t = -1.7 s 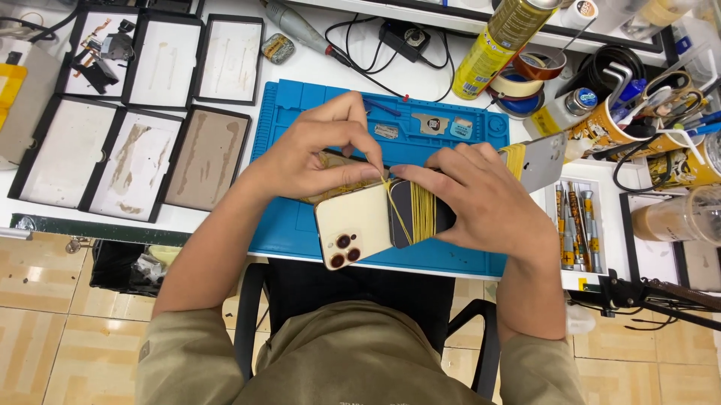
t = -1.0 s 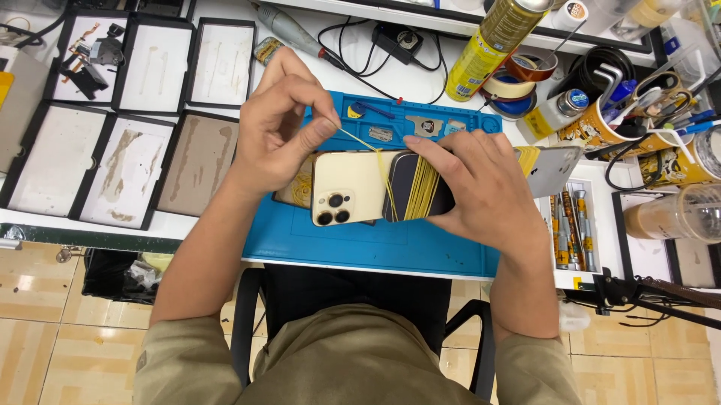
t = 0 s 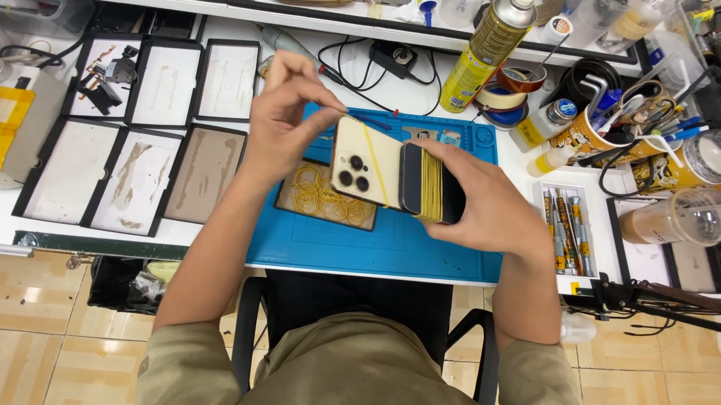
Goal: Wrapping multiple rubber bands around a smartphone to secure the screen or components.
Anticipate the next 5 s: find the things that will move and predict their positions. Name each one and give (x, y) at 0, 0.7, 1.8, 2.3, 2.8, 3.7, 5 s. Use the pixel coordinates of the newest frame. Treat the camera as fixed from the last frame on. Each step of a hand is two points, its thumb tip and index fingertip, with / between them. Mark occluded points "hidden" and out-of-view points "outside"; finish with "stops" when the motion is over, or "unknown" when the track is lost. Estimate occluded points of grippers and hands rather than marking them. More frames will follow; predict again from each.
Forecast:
three smartphones bound with rubber bands: (434, 187) (416, 166) (429, 161) (444, 162) (443, 166) (447, 184) (446, 178)
yellow rubber band: (371, 152) (371, 121) (392, 116) (392, 115) (370, 112) (353, 141) (341, 130)
left hand: (334, 105)/(333, 100) (364, 139)/(359, 139) (368, 138)/(369, 145) (358, 142)/(354, 143) (316, 71)/(315, 81) (340, 121)/(345, 112) (325, 106)/(328, 111)
right hand: (422, 221)/(415, 140) (387, 203)/(393, 126) (402, 193)/(420, 114) (421, 189)/(437, 106) (402, 186)/(426, 116) (406, 198)/(376, 151) (413, 197)/(389, 142)

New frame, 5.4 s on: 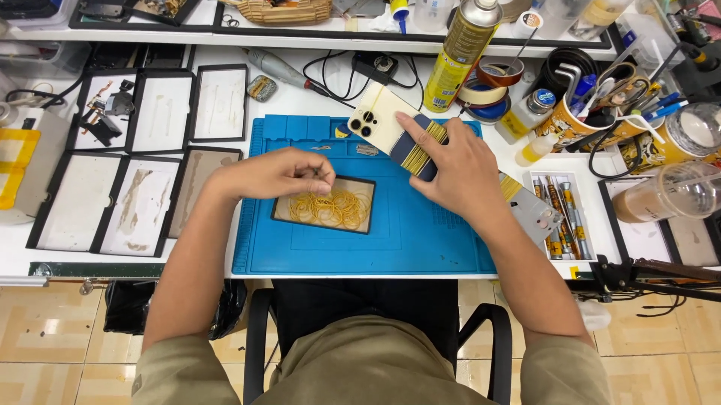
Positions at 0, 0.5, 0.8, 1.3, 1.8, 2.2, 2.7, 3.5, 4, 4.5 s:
three smartphones bound with rubber bands: (445, 162) (430, 178) (428, 184) (427, 175) (422, 175) (428, 179) (424, 180) (425, 181) (426, 180) (429, 174)
left hand: (328, 184)/(330, 190) (333, 140)/(325, 136) (347, 141)/(335, 138) (296, 122)/(294, 124) (350, 190)/(339, 194) (377, 168)/(371, 158) (369, 168)/(365, 169) (371, 165)/(366, 168) (371, 161)/(368, 165) (372, 158)/(372, 163)
right hand: (414, 176)/(401, 116) (397, 188)/(376, 135) (389, 196)/(365, 146) (396, 187)/(380, 127) (389, 191)/(403, 133) (386, 180)/(404, 130) (382, 184)/(393, 131) (383, 182)/(395, 132) (387, 184)/(396, 131) (390, 181)/(405, 126)

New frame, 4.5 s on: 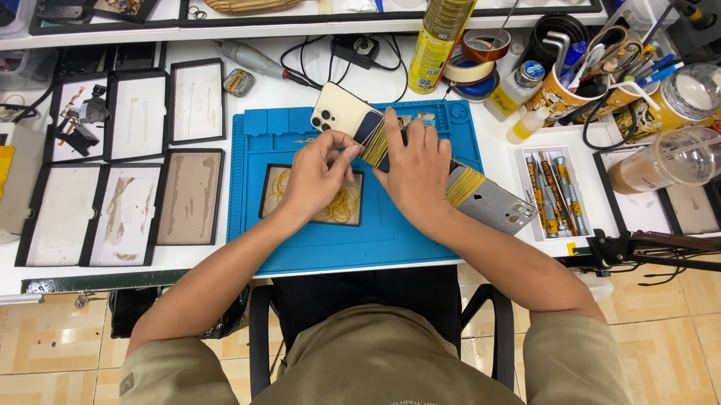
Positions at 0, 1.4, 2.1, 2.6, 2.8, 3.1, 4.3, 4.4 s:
three smartphones bound with rubber bands: (418, 160) (415, 156) (408, 168) (414, 171) (412, 162) (418, 140) (395, 143) (395, 143)
left hand: (356, 148)/(357, 153) (323, 184)/(328, 186) (427, 401)/(438, 390) (430, 297)/(444, 284) (393, 242)/(409, 227) (344, 95)/(329, 65) (338, 124)/(335, 124) (339, 126)/(335, 127)
right hand: (379, 169)/(389, 112) (384, 170)/(397, 106) (377, 189)/(392, 131) (378, 189)/(372, 127) (377, 187)/(373, 123) (382, 152)/(372, 86) (374, 151)/(387, 107) (372, 153)/(382, 106)

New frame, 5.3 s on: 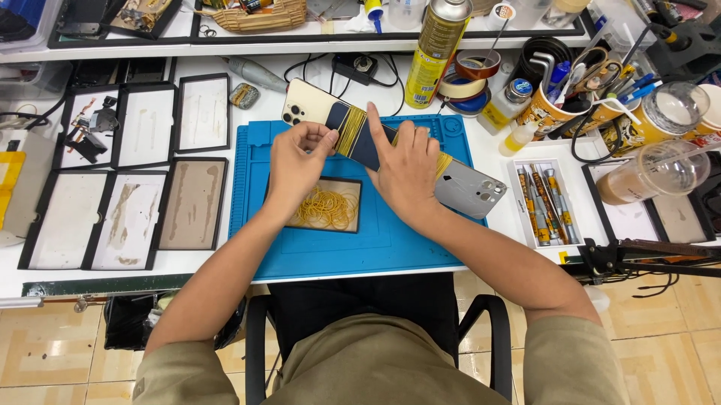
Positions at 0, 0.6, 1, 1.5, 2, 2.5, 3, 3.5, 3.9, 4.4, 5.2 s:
three smartphones bound with rubber bands: (390, 150) (390, 152) (395, 155) (396, 155) (388, 145) (383, 143) (373, 149) (389, 147) (388, 154) (387, 160) (394, 144)
left hand: (333, 133)/(335, 136) (336, 137)/(337, 141) (341, 136)/(341, 135) (334, 133)/(338, 136) (297, 103)/(299, 104) (202, 61)/(203, 67) (179, 72)/(179, 78) (321, 191)/(326, 187) (348, 150)/(341, 141) (340, 142)/(335, 144) (336, 134)/(334, 136)
right hand: (370, 158)/(372, 108) (372, 154)/(355, 110) (378, 149)/(353, 113) (378, 157)/(353, 113) (378, 157)/(367, 99) (363, 164)/(365, 100) (360, 174)/(358, 107) (378, 167)/(369, 104) (372, 174)/(360, 114) (369, 175)/(349, 120) (378, 164)/(371, 101)

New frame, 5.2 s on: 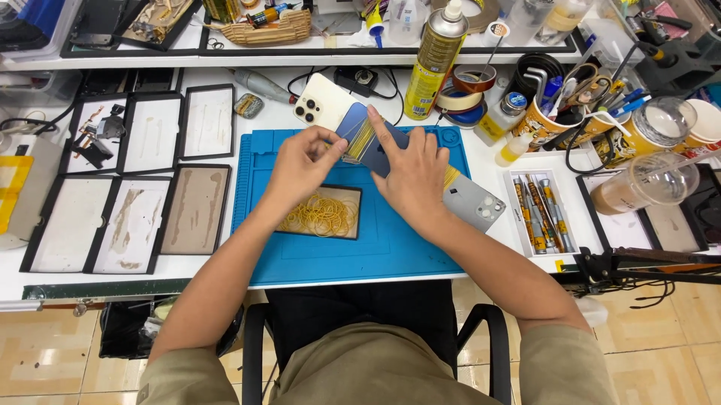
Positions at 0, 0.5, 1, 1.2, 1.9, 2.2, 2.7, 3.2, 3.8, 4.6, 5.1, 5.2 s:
three smartphones bound with rubber bands: (394, 153) (382, 159) (395, 159) (392, 161) (391, 167) (390, 167) (391, 166) (391, 155) (373, 158) (390, 158) stops
left hand: (338, 142)/(336, 144) (166, 63)/(168, 70) (348, 197)/(358, 191) (344, 204)/(342, 201) (343, 143)/(334, 145) (335, 140)/(331, 147) (342, 145)/(333, 146) (338, 137)/(340, 144) (198, 72)/(197, 82) (339, 197)/(333, 195) (348, 150)/(342, 149) (345, 150)/(341, 152)
right hand: (378, 172)/(372, 111) (360, 181)/(362, 120) (378, 179)/(370, 119) (375, 182)/(366, 122) (370, 178)/(355, 127) (371, 178)/(354, 127) (371, 177)/(357, 125) (375, 171)/(364, 113) (361, 180)/(356, 122) (378, 178)/(373, 118) (371, 181)/(365, 119) (370, 181)/(362, 120)

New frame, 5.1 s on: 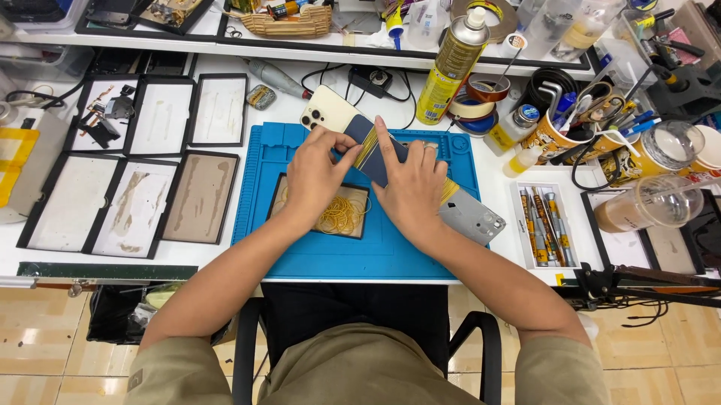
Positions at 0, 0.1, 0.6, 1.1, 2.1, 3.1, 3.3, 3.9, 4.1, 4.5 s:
left hand: (360, 150)/(353, 149) (356, 150)/(352, 152) (350, 144)/(349, 151) (361, 144)/(354, 147) (344, 180)/(345, 185) (357, 195)/(354, 194) (333, 187)/(333, 187) (364, 152)/(357, 147) (360, 150)/(355, 153) (358, 147)/(358, 152)
right hand: (379, 182)/(379, 120) (378, 182)/(376, 121) (379, 180)/(377, 120) (386, 175)/(392, 111) (389, 179)/(397, 115) (391, 177)/(397, 116) (391, 177)/(396, 117) (383, 181)/(384, 122) (381, 180)/(378, 124) (382, 178)/(382, 120)

